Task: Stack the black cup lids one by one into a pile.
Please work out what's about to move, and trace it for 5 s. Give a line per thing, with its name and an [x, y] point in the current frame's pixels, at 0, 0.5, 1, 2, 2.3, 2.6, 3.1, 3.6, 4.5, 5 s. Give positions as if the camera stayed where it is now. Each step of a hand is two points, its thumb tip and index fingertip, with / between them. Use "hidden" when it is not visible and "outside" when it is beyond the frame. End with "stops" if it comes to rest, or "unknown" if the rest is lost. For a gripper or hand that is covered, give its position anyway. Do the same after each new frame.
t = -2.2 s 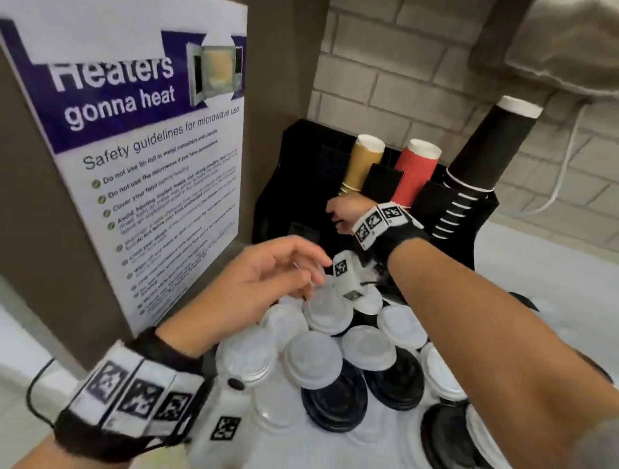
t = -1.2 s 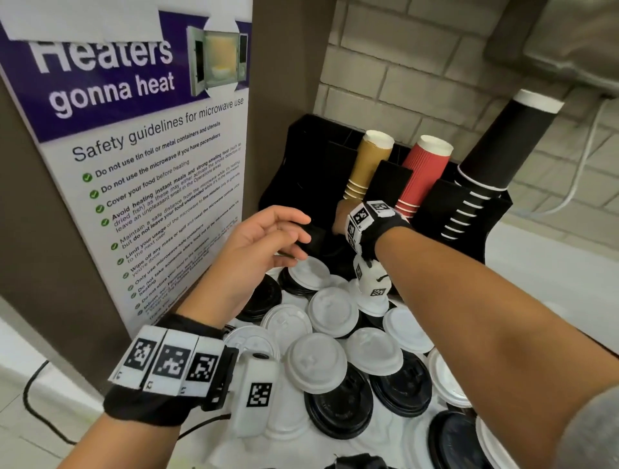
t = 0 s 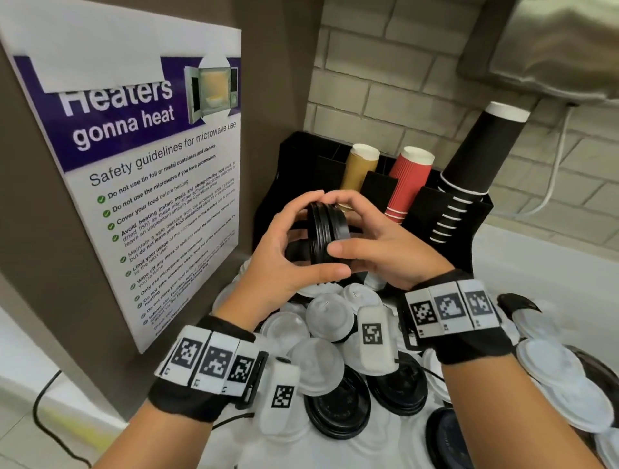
stack of black cup lids: [324, 233] [316, 232] [263, 205] [265, 230] [290, 248] [299, 246] [297, 247] [277, 238] [293, 241] [275, 229]
black cup lid: hidden hidden [254, 309] [311, 237] [314, 235] [317, 242] hidden hidden hidden hidden
left hand: [350, 273]/[325, 193] [347, 270]/[320, 191] [287, 211]/[251, 168] [291, 231]/[267, 196] [310, 244]/[295, 208] [311, 241]/[301, 205] [317, 243]/[294, 205] [289, 228]/[276, 205] [291, 206]/[304, 207] [285, 210]/[273, 200]
right hand: [325, 250]/[319, 204] [306, 254]/[307, 205] [253, 320]/[261, 273] [295, 236]/[303, 221] [322, 240]/[300, 199] [324, 260]/[302, 205] [320, 268]/[319, 211] [322, 391]/[291, 337] [294, 272]/[299, 203] [343, 440]/[304, 367]

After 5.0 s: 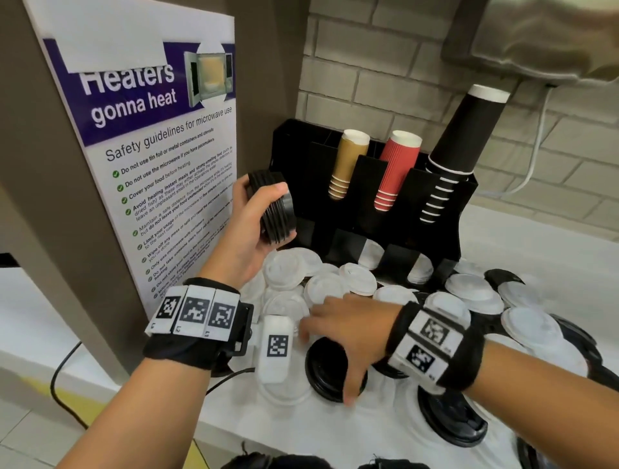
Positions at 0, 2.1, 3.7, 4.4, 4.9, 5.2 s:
stack of black cup lids: [273, 207] [257, 179] [271, 220] [255, 213] [270, 148] [270, 129]
left hand: [282, 187]/[270, 180] [273, 161]/[266, 144] [281, 203]/[277, 192] [266, 194]/[255, 181] [286, 131]/[273, 112] [289, 112]/[279, 92]
right hand: [343, 398]/[304, 338] [233, 318]/[220, 294] [310, 265]/[299, 257] [307, 274]/[294, 241] unknown

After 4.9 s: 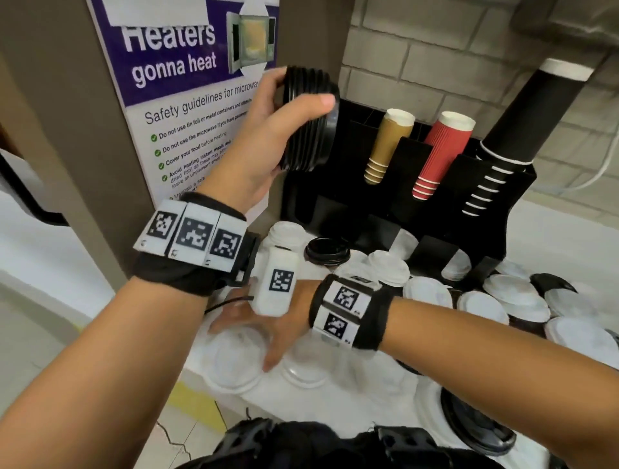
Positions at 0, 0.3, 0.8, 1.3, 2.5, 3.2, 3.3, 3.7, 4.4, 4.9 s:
stack of black cup lids: [309, 120] [312, 98] [277, 156] [296, 203] [349, 219] [324, 207] [322, 207] [333, 221] [370, 232] [349, 222]
black cup lid: hidden hidden hidden hidden hidden [350, 284] [349, 284] [376, 227] [390, 234] hidden
small white cup lid: hidden hidden hidden hidden [401, 270] [401, 270] [401, 270] [401, 270] [401, 270] [388, 273]
left hand: [328, 101]/[316, 81] [334, 79]/[325, 57] [295, 133]/[288, 121] [310, 182]/[299, 169] [360, 205]/[358, 193] [335, 192]/[333, 181] [334, 192]/[331, 182] [346, 204]/[342, 189] [385, 221]/[380, 202] [360, 210]/[356, 188]

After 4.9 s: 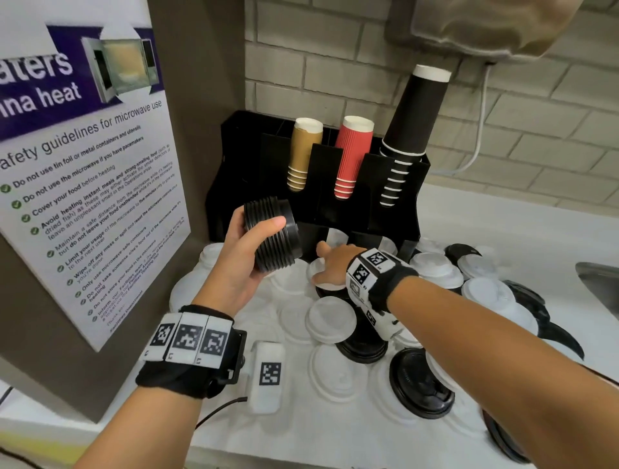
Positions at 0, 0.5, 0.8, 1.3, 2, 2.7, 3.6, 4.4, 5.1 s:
stack of black cup lids: [272, 235] [268, 234] [273, 234] [284, 242] [305, 244] [298, 227] [330, 247] [358, 260] [352, 244]
small white cup lid: [325, 274] [310, 279] [310, 279] hidden hidden hidden hidden hidden hidden
black cup lid: [332, 292] [338, 283] [336, 282] [337, 234] [327, 241] hidden hidden hidden hidden
black cup lid: [363, 338] [363, 338] [363, 338] [363, 338] [363, 338] [361, 337] [351, 217] [368, 238] hidden
black cup lid: [421, 383] [421, 383] [421, 383] [421, 383] [421, 383] [421, 383] [421, 383] [421, 383] [403, 377]
left hand: [278, 222]/[273, 201] [276, 221]/[269, 202] [282, 222]/[274, 204] [293, 229]/[283, 211] [310, 232]/[305, 212] [274, 209]/[313, 206] [303, 221]/[330, 226] [333, 222]/[363, 234] [338, 231]/[344, 211]
right hand: [312, 281]/[320, 248] [339, 292]/[347, 274] [340, 307]/[329, 270] [337, 248]/[336, 208] [327, 258]/[319, 205] [361, 356]/[348, 303] [356, 216]/[344, 201] [367, 245]/[351, 219] [419, 401]/[380, 344]

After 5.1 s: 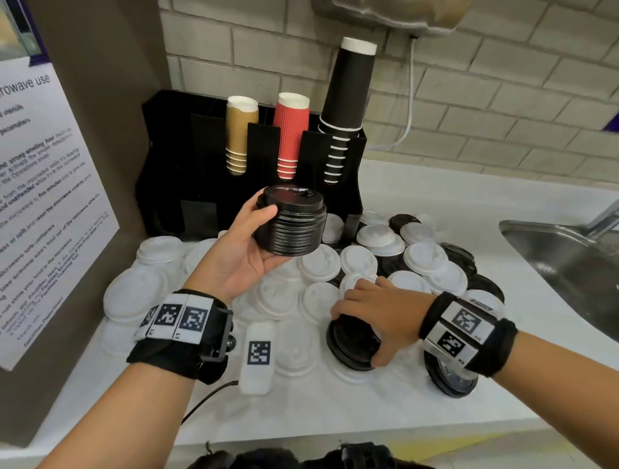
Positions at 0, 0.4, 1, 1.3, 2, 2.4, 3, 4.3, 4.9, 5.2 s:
stack of black cup lids: [291, 221] [282, 212] [303, 228] [305, 223] [269, 202] [260, 204] [270, 212] [316, 227] [310, 224] [310, 225]
black cup lid: [353, 341] [337, 228] [308, 186] [308, 197] hidden hidden hidden hidden hidden hidden
black cup lid: hidden hidden hidden hidden [334, 272] [334, 272] [325, 235] [322, 202] hidden hidden
left hand: [275, 209]/[281, 189] [267, 207]/[273, 189] [294, 227]/[292, 193] [295, 221]/[295, 195] [255, 198]/[258, 179] [246, 199]/[250, 179] [257, 206]/[258, 185] [307, 224]/[306, 200] [300, 220]/[302, 196] [297, 218]/[300, 196]
right hand: [368, 361]/[331, 315] [345, 222]/[337, 200] [319, 178]/[308, 171] [311, 202]/[301, 180] [320, 279]/[320, 239] [305, 258]/[310, 227] [322, 249]/[323, 216] [361, 200]/[354, 187] [360, 334]/[376, 324] [363, 303]/[359, 289]

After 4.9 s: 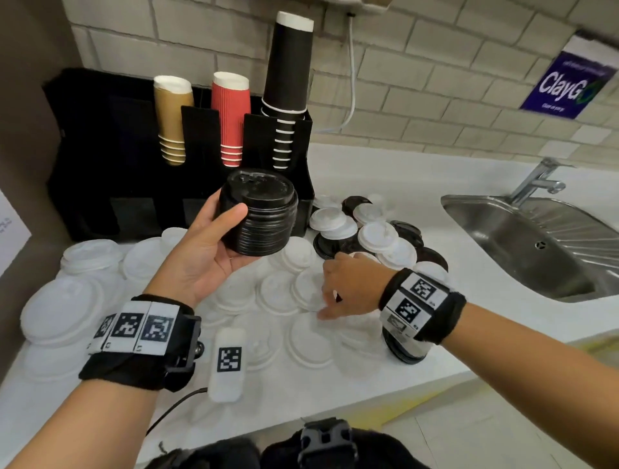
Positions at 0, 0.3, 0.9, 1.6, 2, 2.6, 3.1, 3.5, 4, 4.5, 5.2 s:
stack of black cup lids: [258, 213] [258, 213] [281, 217] [286, 214] [301, 220] [289, 219] [283, 213] [263, 203] [252, 204] [256, 210] [272, 215]
black cup lid: [404, 344] [404, 344] [404, 343] [401, 261] [333, 160] [293, 165] [283, 177] [262, 170] [253, 171] [257, 178] hidden
black cup lid: [336, 283] [336, 285] [335, 284] [335, 284] [335, 284] [335, 284] [335, 284] [335, 284] [326, 281] [313, 173] [277, 184]
left hand: [245, 209]/[247, 183] [242, 207]/[245, 184] [274, 217]/[269, 185] [284, 229]/[282, 190] [295, 239]/[294, 197] [281, 235]/[278, 188] [279, 226]/[276, 187] [257, 220]/[254, 183] [246, 219]/[241, 182] [255, 225]/[249, 190] [264, 225]/[258, 189]
right hand: [319, 317]/[335, 305] [320, 287]/[315, 273] [423, 367]/[380, 307] [403, 285]/[388, 236] [341, 162]/[307, 143] [306, 173]/[280, 144] [290, 199]/[267, 164] [322, 230]/[304, 220] [346, 292]/[302, 270] [312, 188]/[303, 143] [285, 211]/[264, 167]

